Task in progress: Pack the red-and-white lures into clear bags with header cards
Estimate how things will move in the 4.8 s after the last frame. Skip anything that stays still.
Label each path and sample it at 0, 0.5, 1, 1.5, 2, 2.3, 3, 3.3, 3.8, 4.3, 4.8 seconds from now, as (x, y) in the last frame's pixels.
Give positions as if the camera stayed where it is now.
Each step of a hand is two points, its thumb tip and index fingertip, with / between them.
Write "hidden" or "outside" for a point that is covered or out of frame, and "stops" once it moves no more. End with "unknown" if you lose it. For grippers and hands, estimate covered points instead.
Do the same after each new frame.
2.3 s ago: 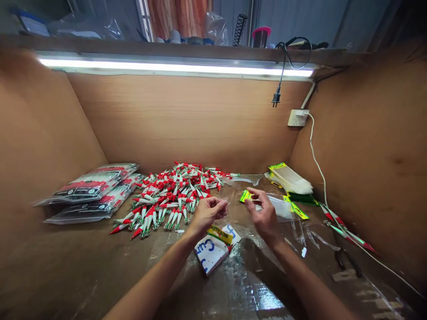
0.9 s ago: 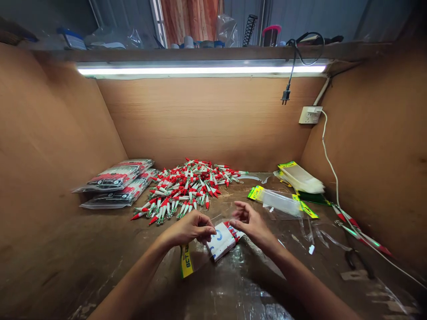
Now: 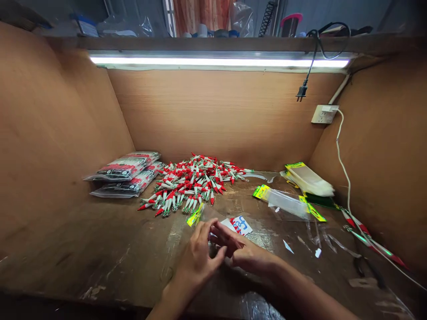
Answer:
clear bag with yellow header card: (202, 226) (199, 229) (202, 218) (205, 225) (211, 224) (211, 223) (215, 227) (214, 226) (210, 222) (215, 223) (219, 218)
white paper sleeve with blue lettering: (235, 228) (235, 228) (243, 230) (254, 255) (244, 246) (238, 241) (236, 243) (236, 243) (243, 238) (214, 190) (207, 182)
bunch of five red-and-white lures: (234, 226) (234, 226) (241, 239) (246, 250) (236, 242) (232, 236) (232, 235) (231, 233) (228, 227) (224, 221) (219, 212)
left hand: (221, 246)/(219, 222) (208, 237)/(216, 227) (212, 222)/(219, 216) (222, 232)/(228, 224) (227, 244)/(236, 234) (227, 242)/(234, 236) (236, 255)/(235, 257) (238, 264)/(240, 245) (243, 265)/(251, 226) (212, 206)/(227, 189) (205, 191)/(223, 181)
right hand: (233, 268)/(209, 225) (222, 247)/(211, 242) (229, 269)/(231, 257) (265, 275)/(258, 237) (256, 268)/(245, 232) (249, 264)/(242, 227) (242, 268)/(244, 229) (241, 267)/(241, 234) (243, 257)/(237, 221) (265, 196)/(268, 175) (261, 206)/(261, 189)

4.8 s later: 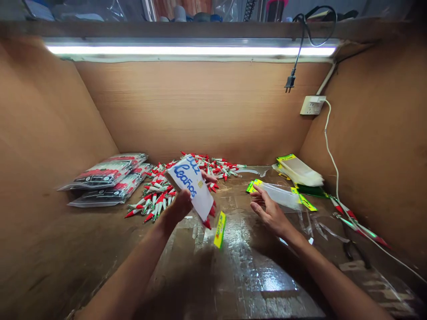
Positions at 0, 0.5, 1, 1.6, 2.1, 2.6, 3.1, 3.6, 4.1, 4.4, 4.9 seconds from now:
clear bag with yellow header card: (209, 222) (226, 241) (224, 251) (220, 248) (228, 229) (231, 222) (231, 227) (229, 227) (227, 228) (231, 225) (234, 225)
white paper sleeve with blue lettering: (191, 185) (217, 200) (226, 210) (267, 200) (271, 196) stops
bunch of five red-and-white lures: (208, 216) (226, 241) (224, 247) (219, 240) (229, 224) (231, 217) (231, 220) (231, 220) (229, 221) (231, 219) (234, 218)
left hand: (192, 195)/(212, 181) (207, 194)/(232, 192) (214, 200)/(241, 206) (207, 192)/(233, 194) (211, 192)/(226, 194) (232, 217)/(232, 218) (230, 216)/(226, 219) (229, 220)/(225, 219) (230, 217)/(225, 220) (226, 222)/(226, 222) (230, 227)/(230, 227)
right hand: (253, 203)/(253, 186) (236, 218)/(225, 222) (240, 190)/(233, 188) (262, 186)/(266, 184) (231, 222)/(229, 221) (234, 215)/(233, 218) (234, 216)/(232, 217) (232, 220)/(230, 218) (234, 219)/(233, 219) (236, 217)/(238, 220) (239, 214)/(237, 208)

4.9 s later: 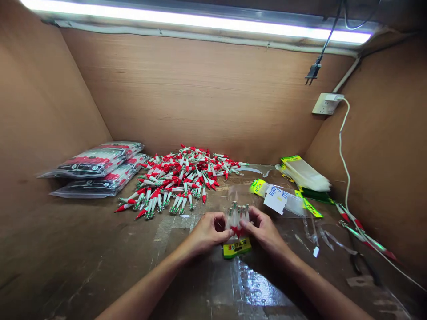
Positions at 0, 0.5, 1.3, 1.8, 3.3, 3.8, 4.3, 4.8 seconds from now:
clear bag with yellow header card: (237, 229) (242, 242) (227, 236) (225, 234) (221, 237) (231, 224) (234, 224) (231, 229)
bunch of five red-and-white lures: (237, 221) (247, 236) (230, 236) (229, 234) (227, 236) (231, 217) (233, 218) (230, 224)
left hand: (232, 231)/(232, 231) (239, 233)/(233, 232) (224, 253)/(226, 229) (222, 260)/(228, 228) (223, 230)/(223, 226) (232, 217)/(223, 218) (230, 215)/(226, 217) (225, 206)/(226, 206)
right hand: (243, 219)/(240, 211) (251, 207)/(248, 209) (245, 222)/(241, 224) (243, 223)/(237, 221) (242, 222)/(243, 226) (241, 218)/(238, 209) (240, 219)/(238, 217) (234, 228)/(234, 227)

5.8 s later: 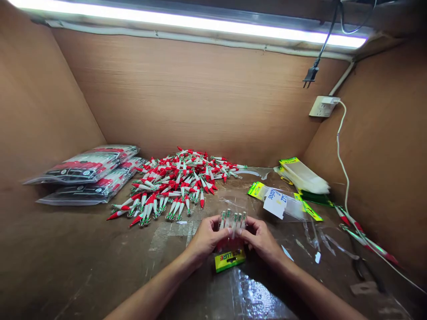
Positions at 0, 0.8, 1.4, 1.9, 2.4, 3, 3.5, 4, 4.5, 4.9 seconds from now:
clear bag with yellow header card: (231, 238) (239, 263) (235, 265) (234, 267) (232, 265) (226, 280) (233, 263) (236, 266) (230, 265) (232, 266)
bunch of five red-and-white lures: (232, 230) (239, 257) (234, 260) (233, 262) (231, 261) (227, 271) (232, 256) (235, 259) (229, 259) (231, 260)
left hand: (235, 229)/(234, 226) (236, 227)/(239, 227) (233, 224)/(235, 231) (235, 231)/(229, 235) (236, 227)/(236, 226) (234, 236)/(238, 235) (230, 225)/(233, 221) (237, 227)/(237, 221) (226, 232)/(227, 229) (231, 249)/(231, 225)
right hand: (236, 229)/(234, 229) (241, 222)/(242, 232) (238, 228)/(242, 238) (237, 227)/(243, 239) (243, 220)/(239, 207) (230, 223)/(231, 226) unknown

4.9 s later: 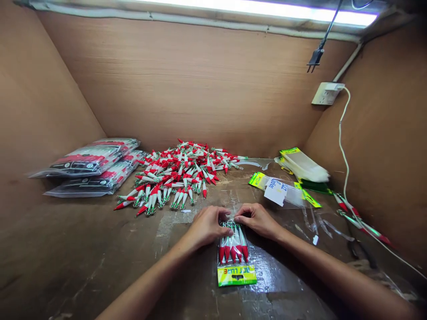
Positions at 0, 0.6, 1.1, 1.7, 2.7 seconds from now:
clear bag with yellow header card: (234, 249) (231, 250) (231, 254) (232, 260) (235, 234)
bunch of five red-and-white lures: (233, 244) (230, 245) (230, 247) (232, 251) (234, 228)
left hand: (233, 234)/(233, 212) (227, 233)/(227, 216) (224, 236)/(228, 227) (229, 273)/(229, 237) (229, 214)/(228, 207)
right hand: (237, 218)/(236, 221) (239, 220)/(238, 221) (243, 234)/(234, 229) (253, 249)/(235, 234) (249, 218)/(244, 216)

